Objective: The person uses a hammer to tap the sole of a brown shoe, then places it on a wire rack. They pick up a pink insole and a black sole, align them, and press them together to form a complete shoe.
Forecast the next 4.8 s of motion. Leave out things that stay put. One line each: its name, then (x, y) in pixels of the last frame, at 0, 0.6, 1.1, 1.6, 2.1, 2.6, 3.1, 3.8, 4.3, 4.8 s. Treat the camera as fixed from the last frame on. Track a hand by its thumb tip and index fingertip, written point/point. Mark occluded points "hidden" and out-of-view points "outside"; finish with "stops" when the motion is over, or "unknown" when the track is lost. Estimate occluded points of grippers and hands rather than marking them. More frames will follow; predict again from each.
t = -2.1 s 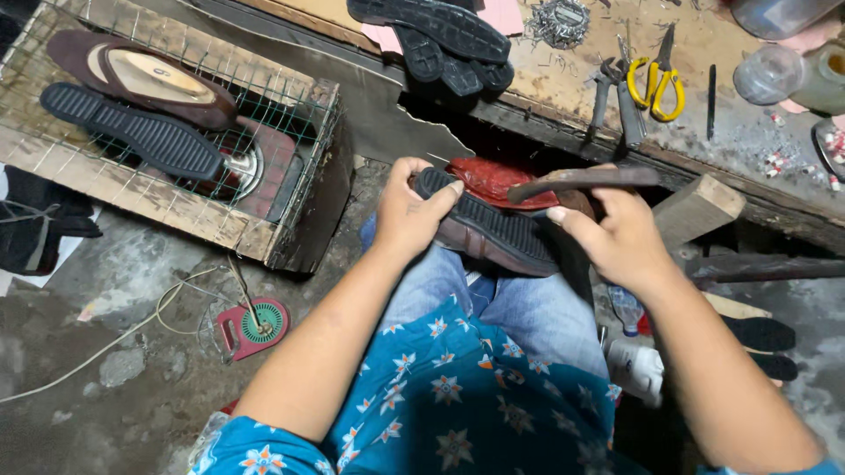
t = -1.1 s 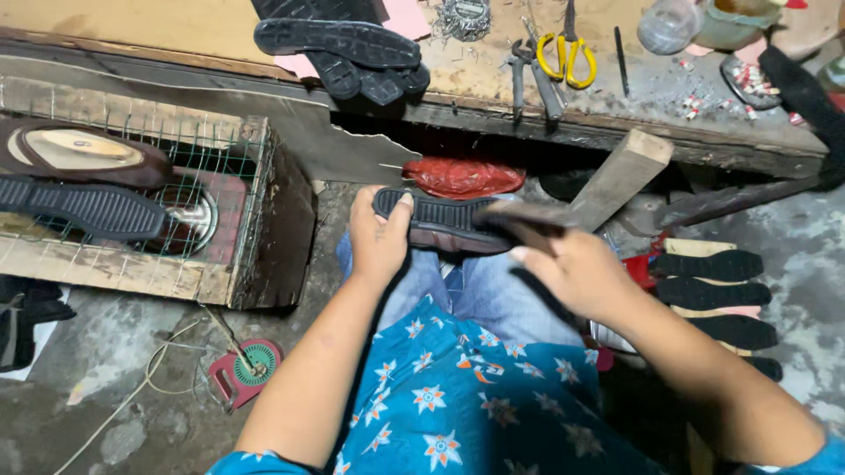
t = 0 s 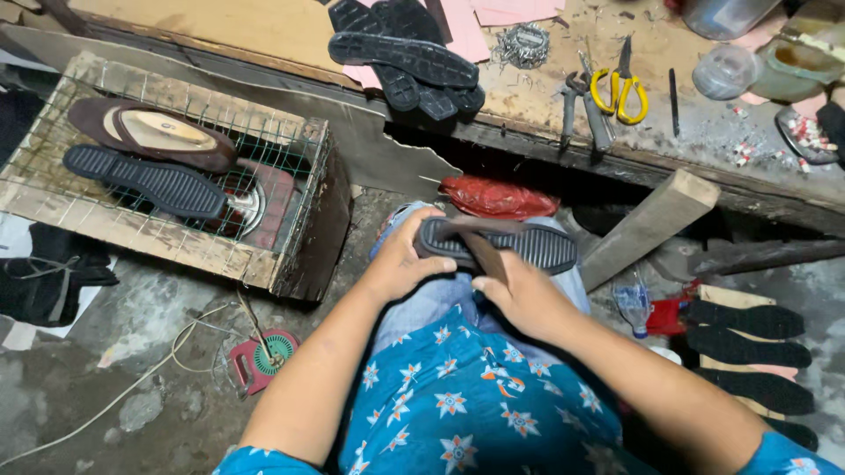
hammer with wooden handle: (485, 253) (562, 237) (559, 267) (547, 137) (558, 97) (576, 109) stops
brown strap shoe on last: (504, 248) (427, 202) (432, 219) (368, 184) (386, 161) (500, 244) (466, 190) (464, 203) (463, 209) (466, 181)
left hand: (453, 268)/(441, 214) (450, 242)/(426, 169) (455, 259)/(434, 186) (369, 155)/(362, 120) (384, 133)/(376, 96) (456, 215)/(422, 181) (388, 174)/(386, 157) (427, 178)/(394, 129) (437, 174)/(407, 158) (363, 151)/(370, 131)
right hand: (473, 280)/(482, 256) (546, 261)/(535, 244) (519, 285)/(523, 267) (541, 157)/(551, 129) (565, 112)/(569, 81) (536, 259)/(518, 212) (566, 201)/(542, 146) (540, 199)/(510, 184) (528, 201)/(475, 212) (562, 188)/(520, 206)

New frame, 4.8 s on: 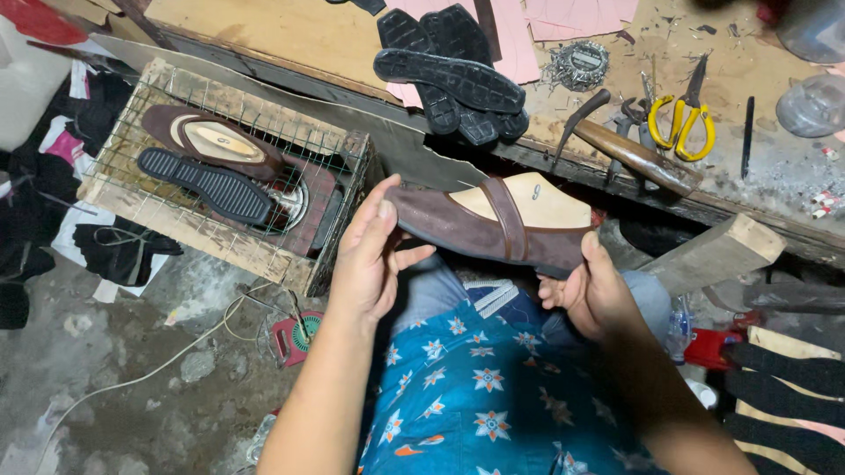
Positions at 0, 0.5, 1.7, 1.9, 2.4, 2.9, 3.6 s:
brown strap shoe on last: (491, 227) (476, 220) (514, 266) (517, 269) (472, 243) (456, 210) (445, 215)
left hand: (388, 206)/(399, 177) (351, 207)/(376, 186) (514, 330)/(513, 274) (525, 333)/(529, 281) (365, 240)/(383, 199) (370, 199)/(410, 185) (415, 215)/(412, 171)
right hand: (594, 236)/(548, 247) (567, 265)/(549, 258) (533, 233)/(497, 239) (519, 219)/(488, 231) (578, 239)/(514, 247) (499, 270)/(496, 198) (484, 274)/(458, 196)

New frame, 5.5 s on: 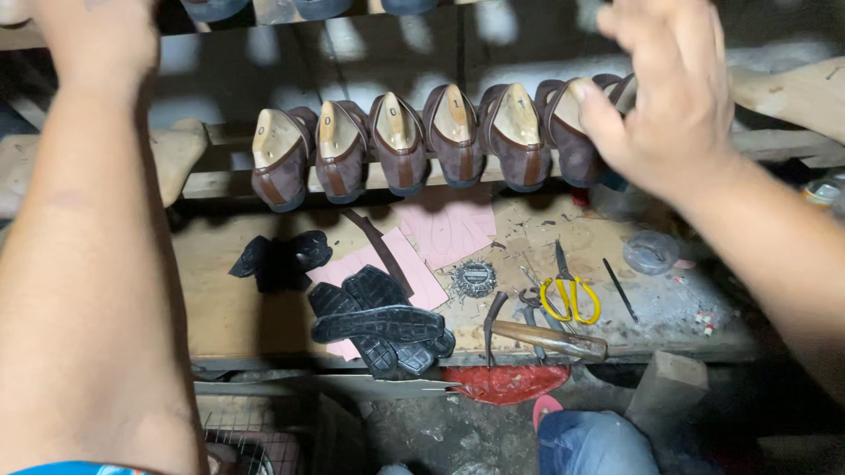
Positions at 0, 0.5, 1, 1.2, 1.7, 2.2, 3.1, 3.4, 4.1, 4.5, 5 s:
brown strap shoe with pink insole: hidden hidden hidden (517, 168) (402, 470) (412, 473) outside outside outside outside (340, 459)
left hand: outside (161, 20)/(81, 6) (397, 382)/(398, 355) (399, 423)/(405, 372) outside/(407, 441) outside/(414, 449) outside/(414, 471) outside/(422, 473) outside outside (183, 458)/outside

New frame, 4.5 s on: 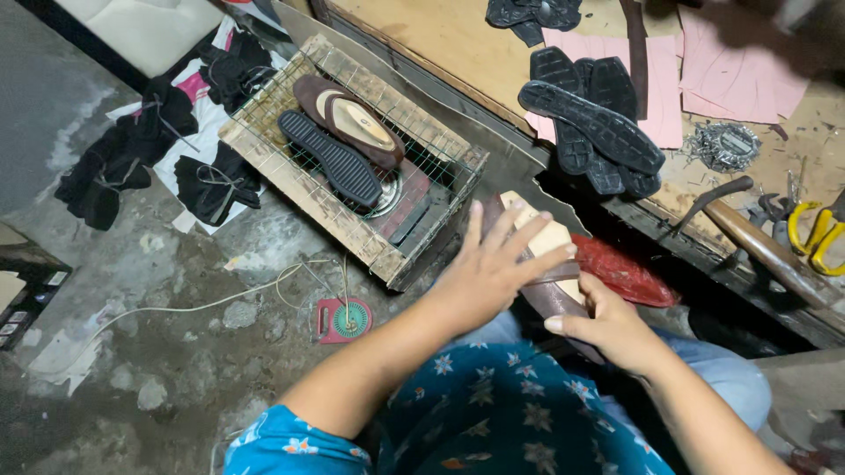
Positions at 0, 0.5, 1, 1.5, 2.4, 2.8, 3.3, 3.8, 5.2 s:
brown strap shoe with pink insole: (350, 120) (346, 115) (304, 142) (294, 238) (537, 325) (562, 341) (552, 338) stops
brown strap shoe with pink insole: (544, 264) (503, 195) (386, 108) (331, 103) (349, 119) stops
black ribbed rubber sole: (330, 157) (330, 157) (330, 157) (330, 157) (330, 157) (330, 157) (330, 157) (330, 157) (242, 160)
black ribbed rubber sole: (591, 125) (591, 125) (591, 125) (591, 125) (591, 125) (591, 125) (593, 122) (526, 179) (416, 178)
left hand: (521, 290)/(562, 250) (383, 113)/(323, 121) (293, 179)/(295, 146) (270, 261)/(290, 241) (474, 310)/(487, 271) (497, 298)/(506, 279) (547, 213)/(547, 207) (499, 187)/(500, 166) (234, 187)/(241, 183)
right hand: (553, 325)/(551, 280) (515, 259)/(523, 209) (405, 167)/(424, 102) (353, 154)/(357, 90) (553, 367)/(561, 294) (608, 245)/(630, 217) (625, 168)/(662, 121) (609, 230)/(615, 205) (466, 141)/(460, 131)

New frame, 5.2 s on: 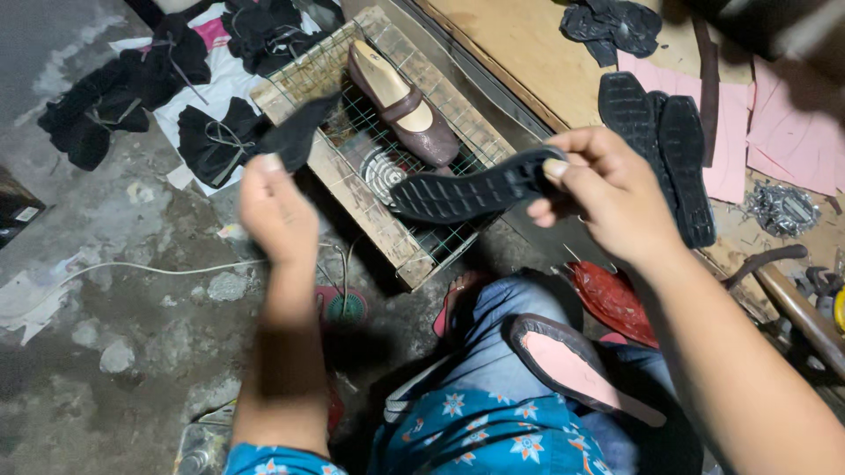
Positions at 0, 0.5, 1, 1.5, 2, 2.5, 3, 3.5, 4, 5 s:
brown strap shoe with pink insole: (581, 372) (581, 372) (581, 372) (573, 368) (497, 254) (493, 243) (581, 239) (602, 286) (588, 318) (495, 245)
black ribbed rubber sole: (293, 135) (243, 286) (380, 289) (812, 363) (693, 412) (725, 465) outside outside outside (713, 447)
black ribbed rubber sole: (478, 189) (370, 139) (369, 149) stops
left hand: (277, 162)/(282, 158) (177, 296)/(203, 307) (331, 275)/(336, 266) (567, 351)/(560, 327) (520, 216)/(506, 194) (534, 258)/(523, 221) (677, 290)/(658, 233) (716, 363)/(702, 274) (702, 318)/(731, 289) (517, 187)/(506, 179)
right hand: (558, 163)/(549, 150) (401, 190)/(398, 169) (460, 323)/(429, 297) (815, 401)/(790, 338) (690, 434)/(670, 399) (710, 445)/(727, 409) (706, 377)/(651, 335) (664, 420)/(643, 350) (627, 423)/(626, 354) outside/(717, 450)

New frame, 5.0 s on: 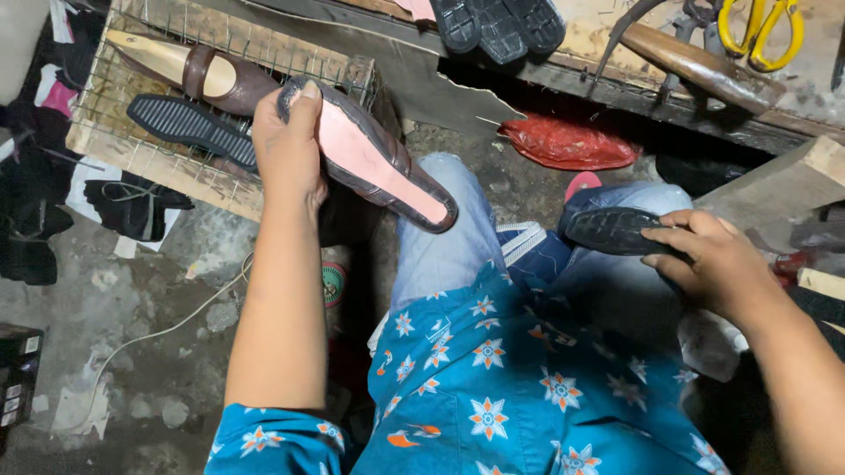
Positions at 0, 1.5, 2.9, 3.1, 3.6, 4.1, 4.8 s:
brown strap shoe with pink insole: (370, 156) (361, 190) (358, 199) (367, 187) (372, 181) (362, 186) (410, 174)
black ribbed rubber sole: (634, 234) (399, 224) (360, 187) (362, 158) (367, 152) (357, 165) (402, 183)
left hand: (310, 90)/(305, 87) (403, 185)/(382, 123) (336, 138)/(335, 107) (315, 94)/(322, 85) (309, 87)/(320, 90) (296, 106)/(311, 111) (380, 177)/(363, 147)
right hand: (655, 263)/(650, 232) (450, 205)/(439, 183) (440, 247)/(425, 174) (450, 233)/(438, 147) (445, 222)/(439, 158) (436, 226)/(428, 163) (484, 244)/(475, 171)

